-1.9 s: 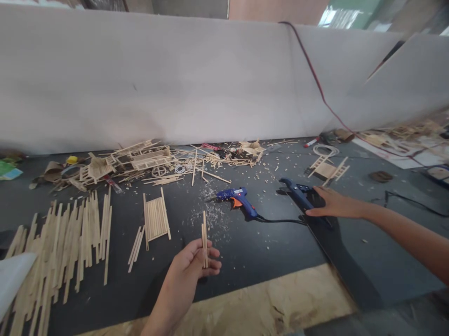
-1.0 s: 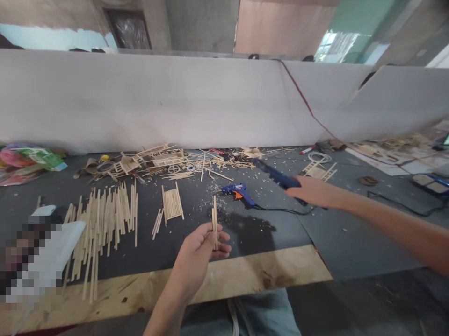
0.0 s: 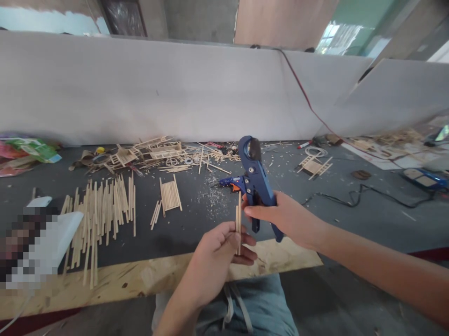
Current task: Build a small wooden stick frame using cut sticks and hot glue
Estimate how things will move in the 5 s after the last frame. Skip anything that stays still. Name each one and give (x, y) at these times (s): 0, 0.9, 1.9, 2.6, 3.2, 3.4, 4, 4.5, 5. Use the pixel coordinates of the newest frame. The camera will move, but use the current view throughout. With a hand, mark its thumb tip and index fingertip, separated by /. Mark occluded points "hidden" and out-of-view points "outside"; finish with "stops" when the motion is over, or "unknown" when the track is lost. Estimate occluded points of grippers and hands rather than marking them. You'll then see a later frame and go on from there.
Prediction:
blue ratchet cutter: (257, 183) (252, 182) (252, 183) (249, 187) (246, 208) (244, 208) stops
pair of short wooden sticks: (239, 225) (238, 224) (236, 223) (224, 216) (222, 208) stops
left hand: (242, 232)/(251, 238) (241, 232)/(251, 234) (240, 229)/(247, 234) (228, 224)/(233, 225) (219, 220)/(225, 224) (219, 221)/(225, 226) (217, 222)/(222, 227) (215, 224)/(221, 229) (213, 225)/(217, 225)
right hand: (245, 208)/(243, 207) (239, 208)/(239, 208) (238, 207)/(238, 208) (249, 209)/(248, 208) (257, 223)/(260, 225) (254, 222)/(259, 225) (254, 220)/(260, 222) (253, 221)/(264, 225) (252, 221)/(264, 225)

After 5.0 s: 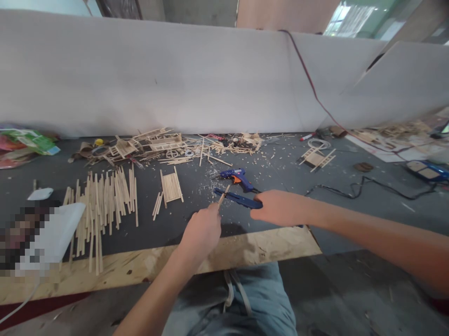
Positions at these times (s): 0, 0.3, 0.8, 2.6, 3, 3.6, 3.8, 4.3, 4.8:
blue ratchet cutter: (243, 200) (241, 200) (230, 175) (282, 173) (288, 177) (301, 184) (300, 184) (300, 184) (291, 173)
pair of short wooden sticks: (222, 201) (220, 201) (211, 179) (154, 201) (155, 202) (150, 202) (150, 203) (153, 201) (154, 205)
left hand: (215, 215)/(219, 216) (214, 215)/(218, 217) (207, 187)/(211, 189) (160, 203)/(152, 205) (162, 204)/(154, 202) (169, 207)/(165, 200) (160, 205)/(150, 198) (155, 202)/(152, 198) (151, 202)/(150, 197)
right hand: (254, 211)/(265, 216) (248, 210)/(260, 216) (233, 182)/(242, 186) (282, 178)/(291, 189) unknown

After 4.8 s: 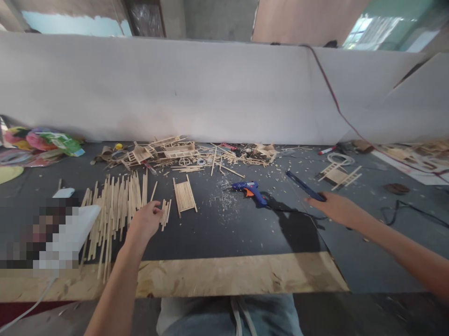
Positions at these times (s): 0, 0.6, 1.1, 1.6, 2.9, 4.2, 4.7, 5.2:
blue ratchet cutter: (311, 191) (284, 183) (288, 178) (291, 180) (266, 219) (249, 199) (261, 189) (298, 193)
thin wooden stick: hidden hidden (218, 156) hidden (226, 229) (225, 199) (204, 189) (156, 208)
left hand: (162, 209)/(161, 204) (194, 177)/(193, 178) (222, 165)/(219, 166) unknown
right hand: (306, 198)/(317, 206) (285, 195)/(297, 194) (285, 192)/(297, 185) (286, 191)/(298, 185) (259, 234)/(254, 228) (247, 214)/(253, 221) (264, 200)/(272, 210) (294, 200)/(309, 195)

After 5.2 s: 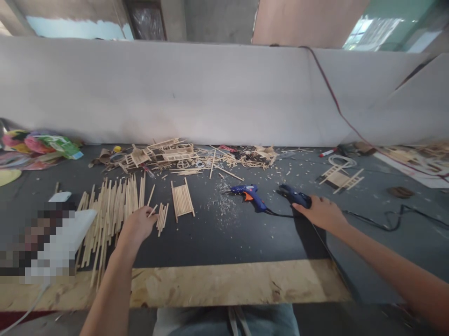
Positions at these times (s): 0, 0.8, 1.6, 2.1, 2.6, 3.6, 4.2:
blue ratchet cutter: (298, 198) (357, 246) stops
thin wooden stick: (152, 212) (161, 217) (245, 301) outside outside (259, 327) (254, 282)
left hand: (157, 214)/(155, 215) (166, 221)/(170, 230) (248, 299)/(256, 317) (255, 312)/(263, 290) (254, 314)/(264, 312) (221, 274)/(223, 271) (253, 295)/(256, 269)
right hand: (295, 204)/(309, 199) (299, 217)/(289, 213) (248, 305)/(236, 302) (264, 316)/(256, 323) (261, 316)/(260, 319) (259, 280)/(257, 291) (260, 272)/(252, 274)

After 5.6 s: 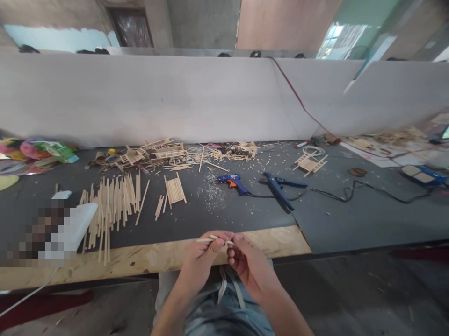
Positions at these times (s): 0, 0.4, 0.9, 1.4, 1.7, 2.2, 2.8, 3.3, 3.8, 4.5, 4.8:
thin wooden stick: (216, 241) (213, 236) (219, 234) (237, 236) (246, 230) (234, 219) (225, 203) (221, 205) (222, 205) (222, 200) (222, 195)
left hand: (223, 238)/(230, 243) (219, 234)/(226, 241) (223, 240)/(229, 247) (233, 247)/(238, 246) (231, 254)/(238, 241) (222, 238)/(230, 235) (216, 229)/(222, 218) (210, 234)/(217, 225) (212, 232)/(217, 224) (224, 208)/(231, 210) (224, 204)/(230, 207)
right hand: (235, 235)/(232, 241) (228, 245)/(226, 250) (229, 247)/(227, 257) (233, 239)/(229, 241) (247, 224)/(243, 223) (233, 216)/(229, 215) (222, 199)/(220, 199) (218, 201)/(216, 202) (218, 202)/(217, 202) (219, 201)/(221, 205) (220, 195)/(218, 197)

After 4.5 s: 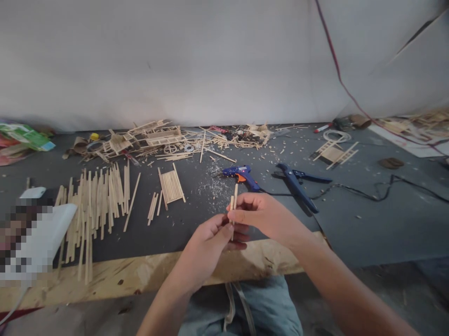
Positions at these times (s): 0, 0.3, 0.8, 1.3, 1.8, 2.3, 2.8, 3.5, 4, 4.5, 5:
blue ratchet cutter: (297, 185) (297, 185) (297, 185) (297, 185) (297, 185) (297, 185) (297, 185) (297, 185) (295, 182) (302, 177) (278, 177)
thin wooden stick: (234, 211) (232, 203) (234, 203) (234, 200) (224, 203) (221, 206) (224, 206) (215, 215) (214, 215) (215, 215) (225, 213)
left hand: (236, 223)/(245, 225) (236, 217)/(243, 219) (241, 213)/(247, 214) (239, 206)/(246, 209) (230, 209)/(237, 214) (227, 212)/(236, 217) (232, 212)/(238, 217) (219, 218)/(224, 225) (218, 220)/(222, 226) (218, 220)/(223, 227) (228, 217)/(233, 227)
right hand: (230, 215)/(231, 219) (230, 204)/(226, 205) (231, 196)/(229, 202) (231, 193)/(228, 198) (220, 195)/(218, 201) (217, 198)/(215, 202) (221, 198)/(218, 203) (300, 182)/(310, 170) (301, 191)/(305, 170) (309, 180)/(306, 170) (287, 187)/(285, 187)

